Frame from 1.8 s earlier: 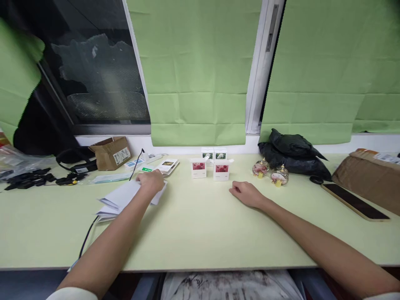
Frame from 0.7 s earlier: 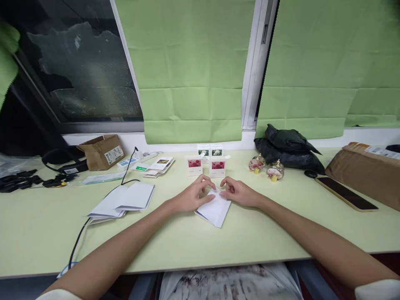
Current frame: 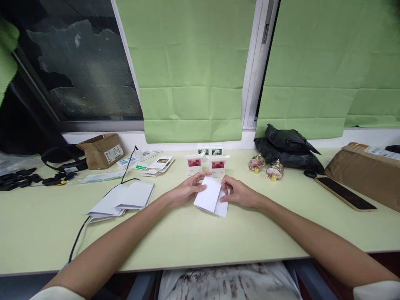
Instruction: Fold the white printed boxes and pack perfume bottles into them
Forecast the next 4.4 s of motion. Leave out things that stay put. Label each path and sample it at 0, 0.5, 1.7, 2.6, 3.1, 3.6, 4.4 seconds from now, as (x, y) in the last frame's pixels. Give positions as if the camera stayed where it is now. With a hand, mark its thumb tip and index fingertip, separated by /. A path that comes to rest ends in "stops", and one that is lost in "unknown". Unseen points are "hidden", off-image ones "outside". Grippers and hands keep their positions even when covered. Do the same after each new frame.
white folded cardboard insert: (211, 197) (213, 190) (217, 181) stops
left hand: (208, 187)/(211, 175) (208, 186)/(210, 173) (215, 191)/(215, 189) (210, 182)/(213, 182) (209, 181)/(214, 181) stops
right hand: (221, 201)/(226, 192) (218, 204)/(220, 200) (223, 193)/(220, 179) (228, 177)/(221, 181) (227, 178)/(223, 183) (224, 194)/(219, 181) (224, 188)/(220, 177)

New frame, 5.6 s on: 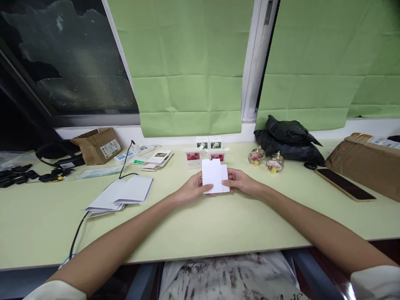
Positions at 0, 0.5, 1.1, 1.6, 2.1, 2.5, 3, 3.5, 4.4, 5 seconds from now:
white folded cardboard insert: (215, 177) (215, 174) (214, 175) (217, 175) (224, 180) (232, 190) stops
white folded cardboard insert: (134, 189) (134, 189) (134, 189) (134, 189) (134, 189) (141, 194) (162, 192) (208, 190) (215, 178) (215, 173)
left hand: (216, 185)/(216, 173) (214, 180)/(210, 174) (216, 184)/(212, 173) (212, 180)/(212, 176) (212, 184)/(211, 186) (169, 174)/(161, 172) (177, 183)/(172, 177) (207, 191)/(206, 176) (209, 178)/(205, 163) (205, 175)/(207, 163)
right hand: (222, 182)/(219, 178) (224, 176)/(223, 180) (222, 180)/(221, 178) (222, 177)/(220, 175) (229, 175)/(229, 176) (231, 172)/(234, 174) (231, 173)/(234, 174) (223, 181)/(221, 177) (227, 170)/(229, 165) (222, 189)/(222, 176)

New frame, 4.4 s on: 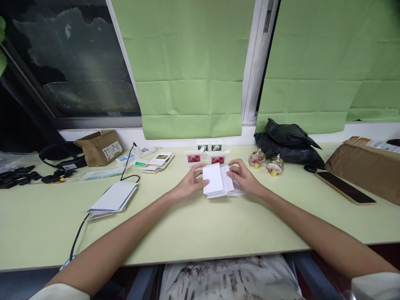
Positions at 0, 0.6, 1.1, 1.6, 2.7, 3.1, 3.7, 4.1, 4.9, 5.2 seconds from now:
left hand: (210, 180)/(206, 166) (206, 177)/(208, 165) (206, 178)/(209, 164) (213, 183)/(213, 171) (215, 185)/(216, 180) (216, 186)/(216, 182) (217, 186)/(217, 182) (218, 186)/(220, 190) (214, 181)/(215, 179) (213, 181)/(215, 174)
right hand: (228, 172)/(230, 167) (223, 191)/(223, 178) (224, 182)/(224, 180) (225, 178)/(227, 172) (223, 183)/(220, 178) (223, 182)/(219, 175) (221, 186)/(220, 186) (223, 180)/(222, 187) (222, 180)/(229, 183) (226, 175)/(225, 179)

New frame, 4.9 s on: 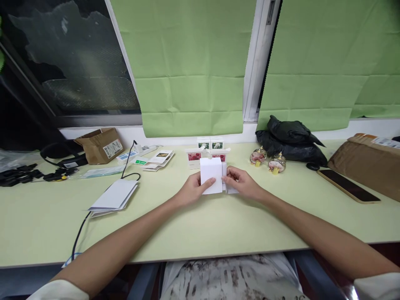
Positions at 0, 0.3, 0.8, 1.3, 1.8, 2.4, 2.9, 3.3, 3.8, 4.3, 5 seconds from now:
white folded cardboard insert: (213, 176) (214, 171) (218, 172) (218, 171) (222, 168) (225, 163) (233, 156) (233, 158) (228, 164) (223, 172) (220, 176)
white perfume box with red flower print: (194, 159) (194, 159) (194, 159) (194, 159) (195, 159) (195, 161) (204, 163) (214, 176) (215, 179) (218, 181) (219, 185)
left hand: (215, 179)/(216, 177) (214, 180)/(215, 172) (213, 179)/(215, 175) (212, 179)/(212, 176) (197, 165)/(193, 165) (194, 164)/(185, 154) (193, 168)/(193, 161) (201, 177)/(206, 167) (202, 179)/(206, 170) (204, 182)/(209, 171) (204, 184)/(209, 172)
right hand: (223, 179)/(230, 182) (227, 173)/(225, 178) (225, 175)/(222, 170) (227, 172)/(225, 167) (228, 171)/(226, 164) (233, 165)/(237, 156) (243, 158)/(251, 150) (242, 161)/(250, 150) (238, 167)/(246, 155) (231, 176)/(236, 166) (229, 179)/(229, 174)

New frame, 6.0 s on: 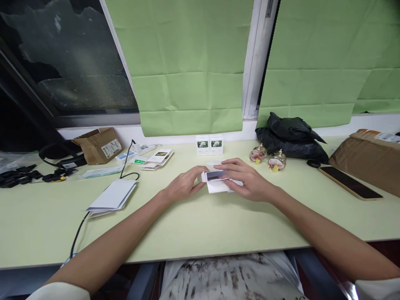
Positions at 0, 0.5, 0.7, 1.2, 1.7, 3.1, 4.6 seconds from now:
white folded cardboard insert: (235, 185) (235, 185) (235, 185) (235, 185) (235, 185) (235, 185) (227, 184)
white folded cardboard insert: (216, 175) (213, 175) (212, 174) (210, 166) (184, 146) stops
white perfume box with red flower print: (217, 182) (215, 183) (215, 181) (211, 171) (186, 155) (187, 158) (187, 158)
white perfume box with red flower print: (231, 175) (231, 175) (231, 175) (231, 175) (231, 175) (222, 173) (203, 170)
left hand: (203, 182)/(209, 172) (201, 182)/(206, 171) (201, 181)/(206, 171) (201, 178)/(200, 168) (183, 158)/(179, 152) (209, 182)/(206, 164) (204, 175)/(199, 167)
right hand: (227, 181)/(219, 182) (227, 182)/(221, 181) (226, 180)/(221, 181) (226, 181)/(221, 161) (238, 161)/(234, 156) (234, 165)/(224, 163) (226, 183)/(231, 178)

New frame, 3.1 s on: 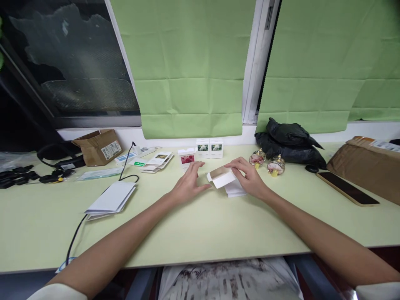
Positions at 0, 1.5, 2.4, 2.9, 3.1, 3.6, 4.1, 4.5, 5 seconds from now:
white folded cardboard insert: (235, 189) (227, 188) (237, 163) (240, 156) (238, 155) (226, 167) (221, 175) (222, 176) (219, 179)
white perfume box with red flower print: (223, 177) (204, 174) (206, 174) (210, 176) (213, 177) (217, 183) (216, 187) stops
left hand: (209, 185)/(206, 167) (204, 178)/(199, 171) (206, 180)/(202, 171) (206, 184)/(205, 173) (206, 184)/(207, 173) (209, 185)/(211, 177) (207, 184)/(211, 177) (206, 184)/(211, 176) (209, 187)/(213, 178)
right hand: (234, 169)/(224, 167) (226, 187)/(231, 182) (235, 165)/(241, 160) (239, 159)/(242, 151) (239, 160)/(242, 150) (229, 170)/(232, 162) (228, 176)/(229, 171) (228, 176)/(228, 171) (225, 181)/(223, 177)

